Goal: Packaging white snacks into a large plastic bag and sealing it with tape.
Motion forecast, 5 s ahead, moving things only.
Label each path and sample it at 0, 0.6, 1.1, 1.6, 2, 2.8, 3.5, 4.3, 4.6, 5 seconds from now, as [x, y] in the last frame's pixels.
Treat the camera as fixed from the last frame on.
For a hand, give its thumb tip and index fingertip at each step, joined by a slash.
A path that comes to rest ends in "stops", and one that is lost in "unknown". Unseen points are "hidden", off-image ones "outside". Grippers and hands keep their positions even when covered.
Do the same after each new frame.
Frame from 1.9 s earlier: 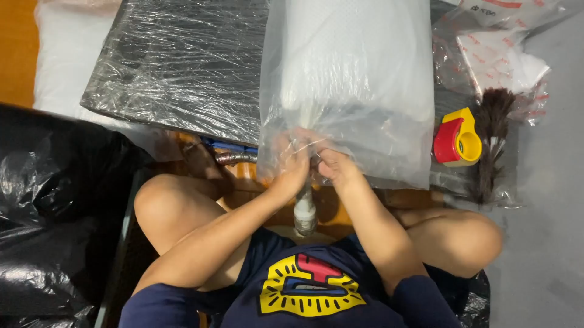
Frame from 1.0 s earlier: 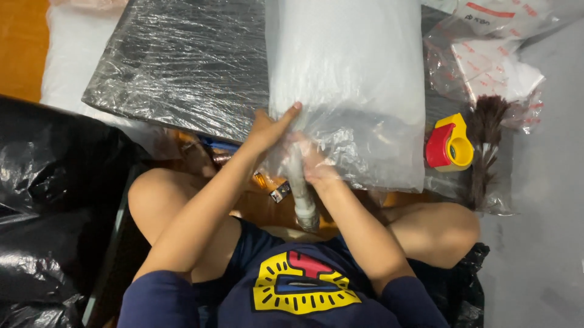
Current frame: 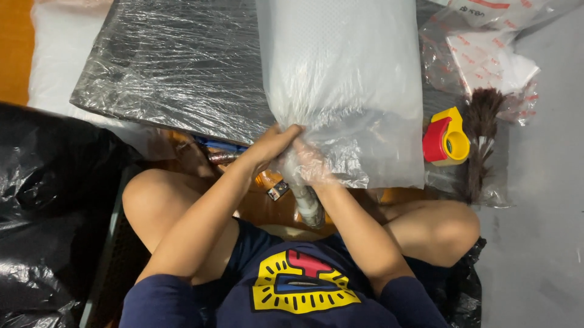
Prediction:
gray vacuum hose with nozzle: [307, 201] [311, 201] [311, 200] [316, 199] [317, 202] [316, 203] [316, 203] [316, 201] [317, 206] [319, 206]
left hand: [305, 129]/[294, 134] [309, 129]/[300, 136] [315, 137]/[298, 131] [310, 137]/[300, 131] [309, 139]/[300, 133] [309, 141]/[300, 135] [311, 141]/[302, 133] [310, 143]/[300, 134] [313, 143]/[303, 135] [314, 135]/[302, 130]
right hand: [287, 135]/[283, 143] [293, 147]/[287, 151] [297, 159]/[303, 150] [319, 171]/[320, 163] [383, 142]/[369, 146] [351, 132]/[348, 119] [395, 127]/[389, 129] [360, 157]/[374, 149] [345, 195]/[367, 174] [322, 165]/[315, 149]

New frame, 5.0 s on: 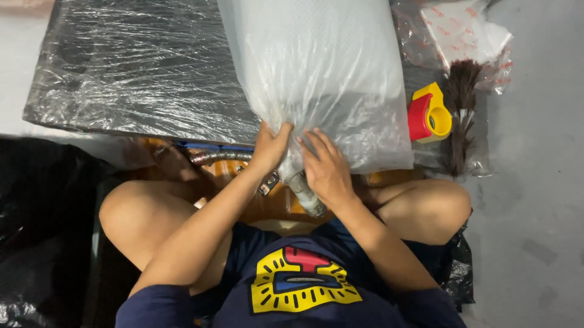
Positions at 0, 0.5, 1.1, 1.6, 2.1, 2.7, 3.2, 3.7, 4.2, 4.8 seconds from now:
large clear plastic bag with white contents: [315, 41] [310, 39] [311, 41] [310, 38] [311, 37] [308, 27] [308, 14] [310, 15] [312, 25] [314, 28]
gray vacuum hose with nozzle: [307, 196] [306, 196] [306, 195] [307, 192] [308, 191] [307, 190] [310, 191] [317, 186] [322, 182] [316, 189]
left hand: [294, 124]/[281, 120] [298, 133]/[281, 121] [297, 135]/[280, 121] [297, 132]/[280, 120] [297, 131]/[280, 117] [297, 128]/[279, 115] [303, 128]/[282, 116] [306, 118]/[287, 114] [310, 104]/[287, 111] [296, 130]/[281, 132]
right hand: [306, 155]/[297, 139] [330, 147]/[333, 132] [346, 119]/[353, 126] [342, 107]/[336, 119] [319, 114]/[325, 128] [315, 118]/[319, 127] [312, 137]/[317, 127] [297, 120]/[307, 123] [290, 136]/[299, 121] [289, 132]/[297, 122]

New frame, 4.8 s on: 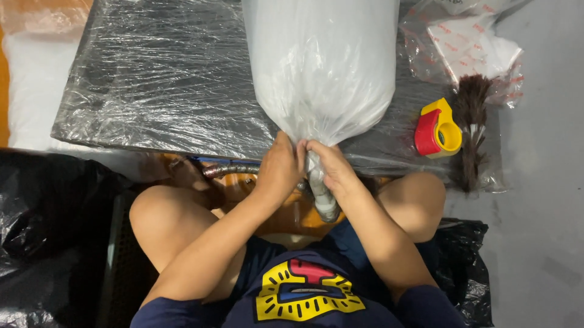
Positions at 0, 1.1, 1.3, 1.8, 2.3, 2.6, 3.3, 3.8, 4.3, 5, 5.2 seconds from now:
large clear plastic bag with white contents: [322, 47] [319, 46] [322, 47] [319, 43] [320, 48] [315, 60] [298, 82] [295, 77] [304, 101] [309, 51] [296, 53]
gray vacuum hose with nozzle: [324, 200] [318, 203] [318, 204] [317, 204] [314, 202] [314, 204] [310, 198] [311, 195] [314, 195] [310, 200] [300, 213]
left hand: [304, 143]/[290, 144] [304, 166]/[290, 151] [284, 109]/[251, 93] [292, 110]/[259, 85] [270, 119]/[250, 93] [102, 238]/[83, 214] outside outside outside outside outside
right hand: [299, 145]/[306, 135] [291, 135]/[290, 143] [294, 134]/[296, 142] [292, 142]/[293, 145] [296, 133]/[303, 139] [301, 134]/[308, 137] [294, 125]/[301, 128] [294, 123]/[300, 127] [299, 125]/[302, 126] [291, 124]/[297, 131] [278, 139]/[287, 145]

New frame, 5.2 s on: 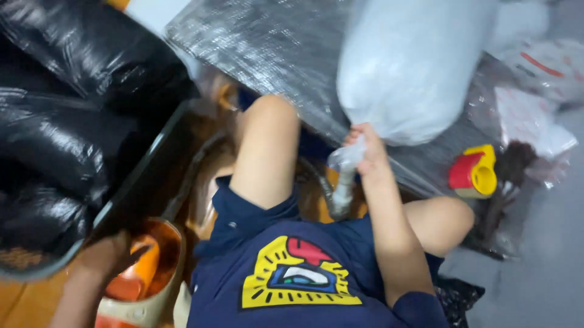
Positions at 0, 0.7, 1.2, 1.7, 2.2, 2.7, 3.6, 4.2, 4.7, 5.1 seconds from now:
large clear plastic bag with white contents: [415, 59] [442, 55] [432, 53] [429, 56] [424, 59] [421, 61] [416, 65] stops
left hand: [153, 247]/[125, 242] [435, 80]/[436, 37] [421, 84]/[421, 53] [417, 86]/[417, 57] [414, 86]/[414, 59] [411, 88]/[411, 62] [406, 90]/[407, 66] [403, 92]/[404, 68] stops
right hand: [357, 124]/[363, 132] [353, 141]/[351, 147] [348, 141]/[348, 145] [344, 142]/[344, 146] [343, 142]/[343, 147] [340, 142]/[341, 147] [335, 148]/[336, 152] stops

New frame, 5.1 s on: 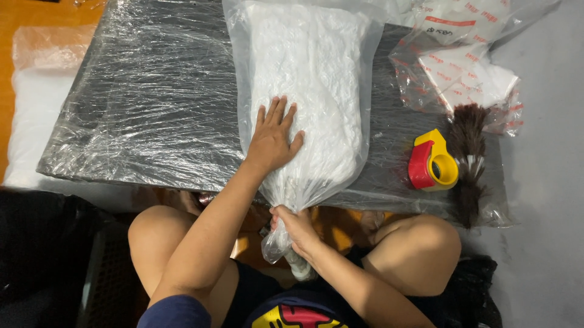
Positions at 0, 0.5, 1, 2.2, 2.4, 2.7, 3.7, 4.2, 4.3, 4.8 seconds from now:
large clear plastic bag with white contents: [303, 97] [303, 98] [303, 99] [303, 100] [304, 100] [305, 101] [301, 103] [302, 114] stops
gray vacuum hose with nozzle: [297, 264] [297, 264] [297, 265] [297, 266] [297, 266] [297, 266] [297, 268] [290, 275] [289, 273] [293, 272]
left hand: [302, 133]/[293, 106] [301, 134]/[293, 107] [300, 134]/[293, 108] [301, 134]/[294, 109] [301, 135]/[294, 109] [303, 136]/[292, 105] [332, 112]/[319, 84] stops

